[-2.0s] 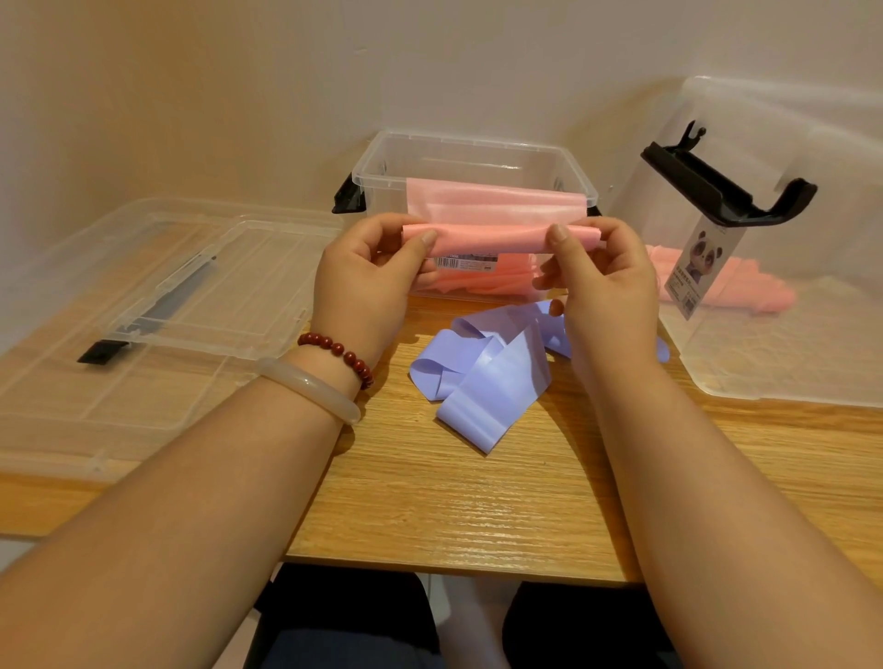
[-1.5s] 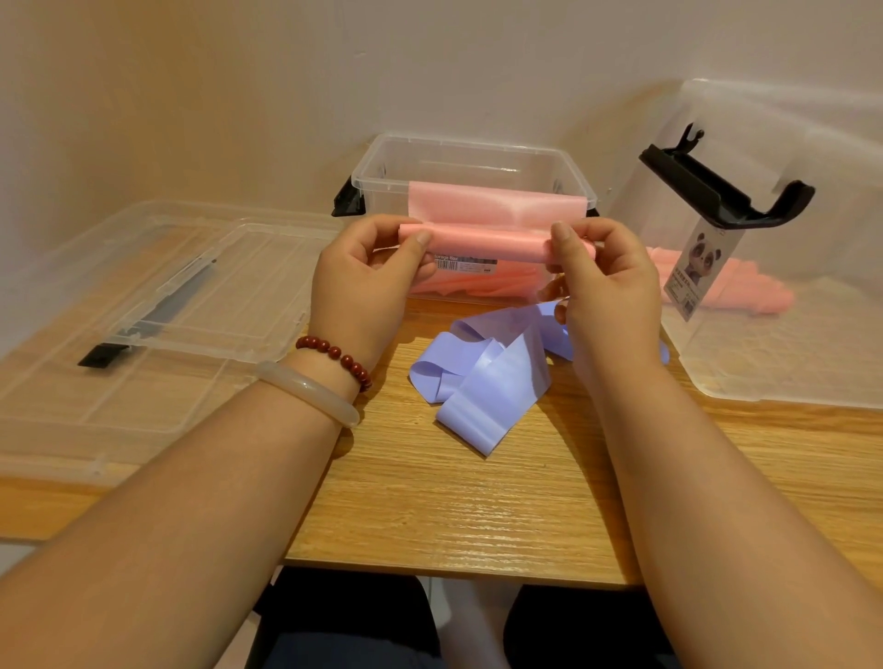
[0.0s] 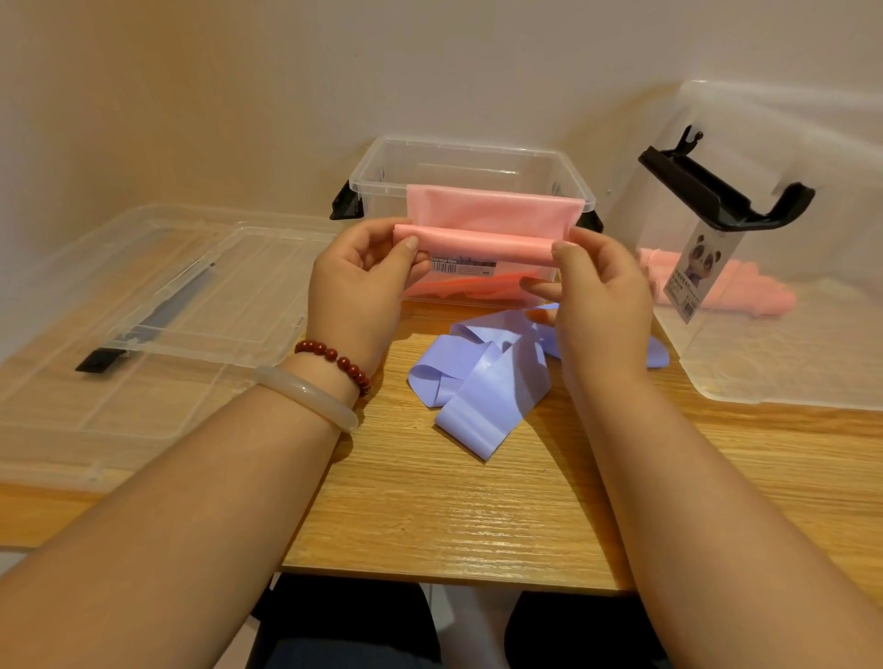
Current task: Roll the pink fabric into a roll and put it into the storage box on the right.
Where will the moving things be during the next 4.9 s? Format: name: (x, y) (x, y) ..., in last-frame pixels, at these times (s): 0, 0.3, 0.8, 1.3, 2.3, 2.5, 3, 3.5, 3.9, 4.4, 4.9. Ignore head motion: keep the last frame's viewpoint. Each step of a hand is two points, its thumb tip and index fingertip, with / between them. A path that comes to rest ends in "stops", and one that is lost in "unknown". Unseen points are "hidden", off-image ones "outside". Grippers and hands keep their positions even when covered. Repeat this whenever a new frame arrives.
left hand: (411, 244)/(412, 223) (411, 245)/(415, 227) (416, 242)/(418, 235) (423, 251)/(430, 235) (417, 257)/(426, 230) (417, 249)/(423, 234) (424, 247)/(429, 221) (414, 233)/(425, 231) (420, 240)/(424, 222) (411, 233)/(417, 237) (412, 234)/(418, 228)
right hand: (564, 246)/(567, 223) (561, 258)/(576, 227) (561, 236)/(563, 229) (557, 242)/(565, 240) (555, 235)/(562, 232) (559, 229)/(568, 230) (557, 233)/(562, 236) (543, 245)/(560, 227) (547, 234)/(556, 234) (556, 231)/(561, 236) (558, 229)/(570, 224)

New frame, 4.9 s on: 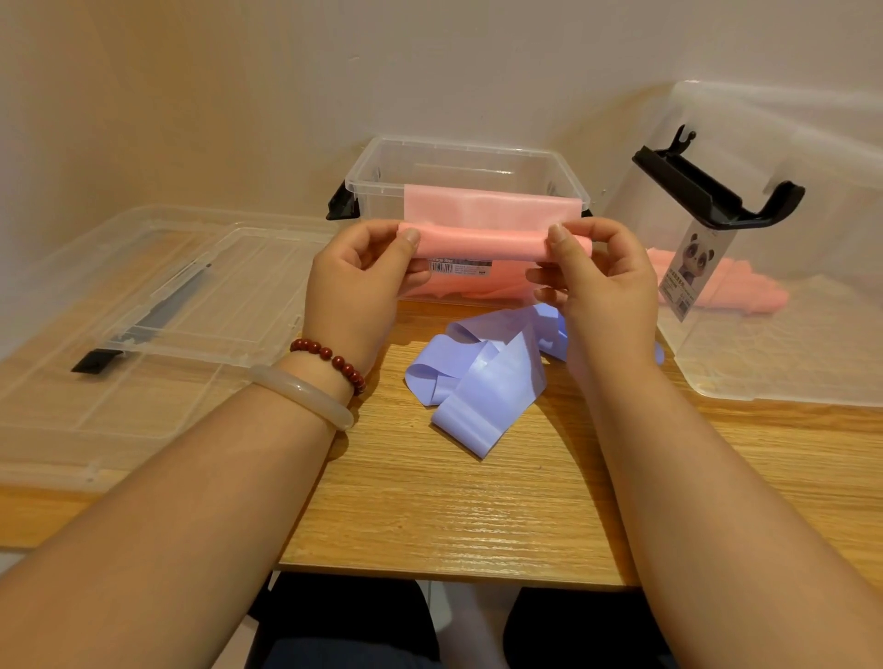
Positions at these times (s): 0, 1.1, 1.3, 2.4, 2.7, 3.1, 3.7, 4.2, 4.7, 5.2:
left hand: (408, 234)/(414, 228) (409, 234)/(402, 223) (409, 232)/(410, 215) (406, 238)/(406, 200) (414, 242)/(422, 226) (405, 227)/(417, 233) (402, 229)/(410, 232) (409, 235)/(411, 223) (405, 227)/(410, 243) (407, 228)/(409, 227)
right hand: (553, 228)/(565, 224) (559, 245)/(557, 230) (564, 231)/(560, 245) (568, 229)/(571, 236) (574, 222)/(581, 228) (574, 229)/(570, 230) (556, 243)/(563, 220) (560, 228)/(566, 241) (559, 226)/(558, 245) (554, 241)/(559, 226)

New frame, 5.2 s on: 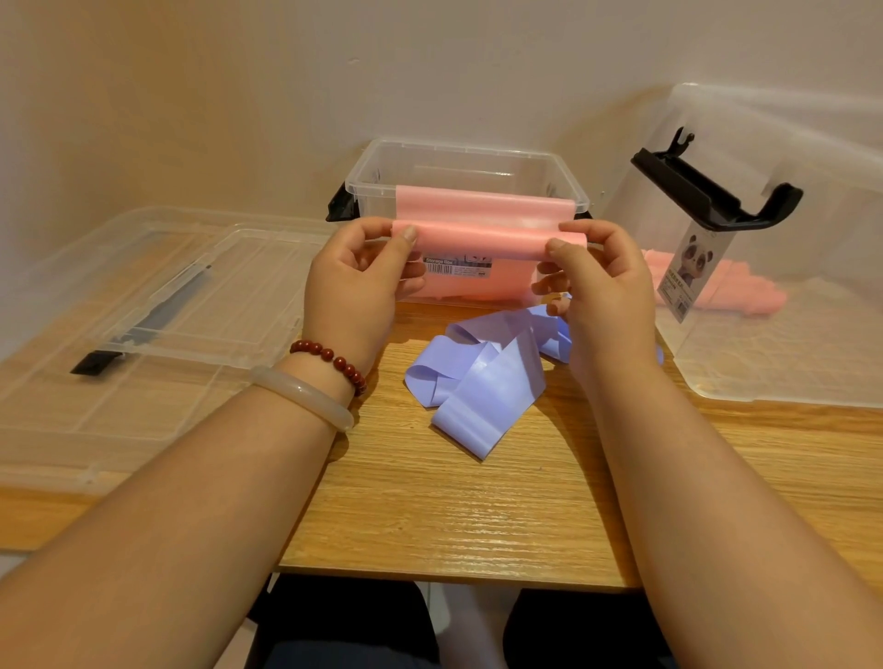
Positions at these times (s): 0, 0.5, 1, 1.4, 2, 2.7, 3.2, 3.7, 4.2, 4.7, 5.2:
left hand: (406, 230)/(408, 228) (406, 233)/(409, 210) (395, 234)/(406, 230) (393, 228)/(406, 223) (394, 227)/(397, 206) (398, 227)/(406, 228) (401, 227)/(403, 230) (406, 230)/(406, 226) (413, 243)/(414, 217) stops

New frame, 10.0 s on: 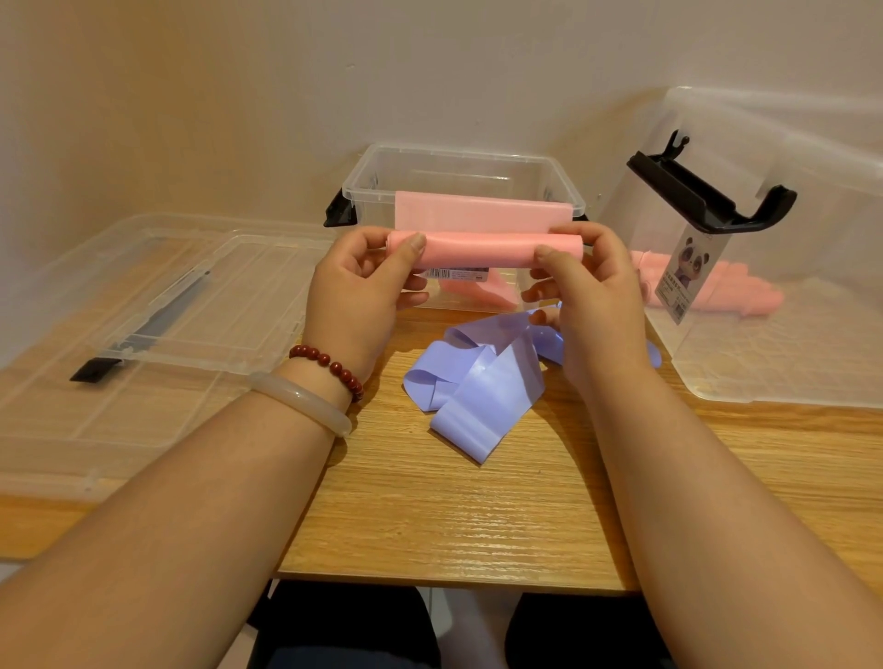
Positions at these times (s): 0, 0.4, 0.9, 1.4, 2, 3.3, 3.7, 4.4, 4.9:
pink fabric strip: (483, 244) (484, 245) (484, 245) (475, 251) (469, 257) (477, 253) (480, 229) (471, 254) (474, 265)
left hand: (413, 237)/(410, 238) (416, 245)/(413, 227) (416, 238)/(416, 233) (413, 252)/(409, 234) (413, 276)/(400, 232) (404, 270)/(397, 228) (399, 261)/(388, 221) (391, 266)/(388, 233) (388, 268)/(400, 239)
right hand: (540, 251)/(549, 227) (550, 228)/(547, 251) (544, 236)/(554, 235) (545, 246)/(548, 237) (536, 216)/(555, 196) (558, 149)/(564, 141) (567, 116)/(558, 96) (516, 224)/(549, 215) (552, 188)/(576, 177)

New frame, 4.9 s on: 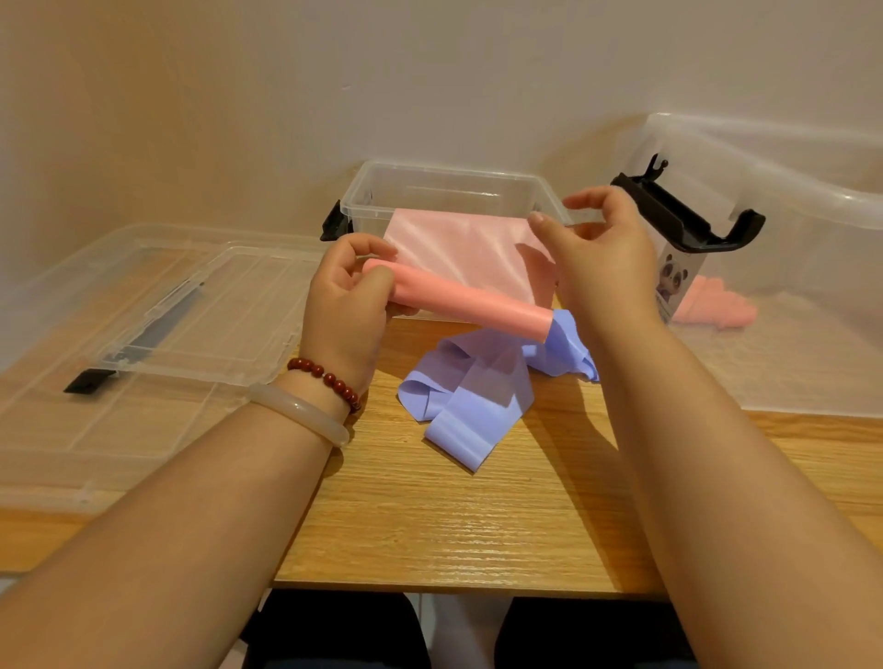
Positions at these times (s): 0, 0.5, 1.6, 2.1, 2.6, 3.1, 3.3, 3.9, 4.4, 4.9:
pink fabric strip: (466, 280) (463, 264) (456, 267) (467, 272) (474, 261) (478, 263) (479, 263) (476, 260) (480, 259) (483, 262)
left hand: (384, 283)/(396, 255) (383, 275)/(391, 252) (385, 276)/(394, 256) (392, 267)/(406, 252) (403, 265)/(406, 242) (399, 260)/(402, 240) (399, 254)/(395, 242) (397, 254)/(393, 249) (406, 260)/(404, 246) (404, 263)/(409, 245)
right hand: (540, 208)/(563, 198) (546, 168)/(538, 152) (484, 271)/(509, 255) (515, 281)/(519, 281) (521, 270)/(540, 246) (536, 265)/(540, 250) (532, 271)/(542, 245) (531, 264)/(546, 247) (537, 265)/(550, 248) (542, 256)/(546, 267)

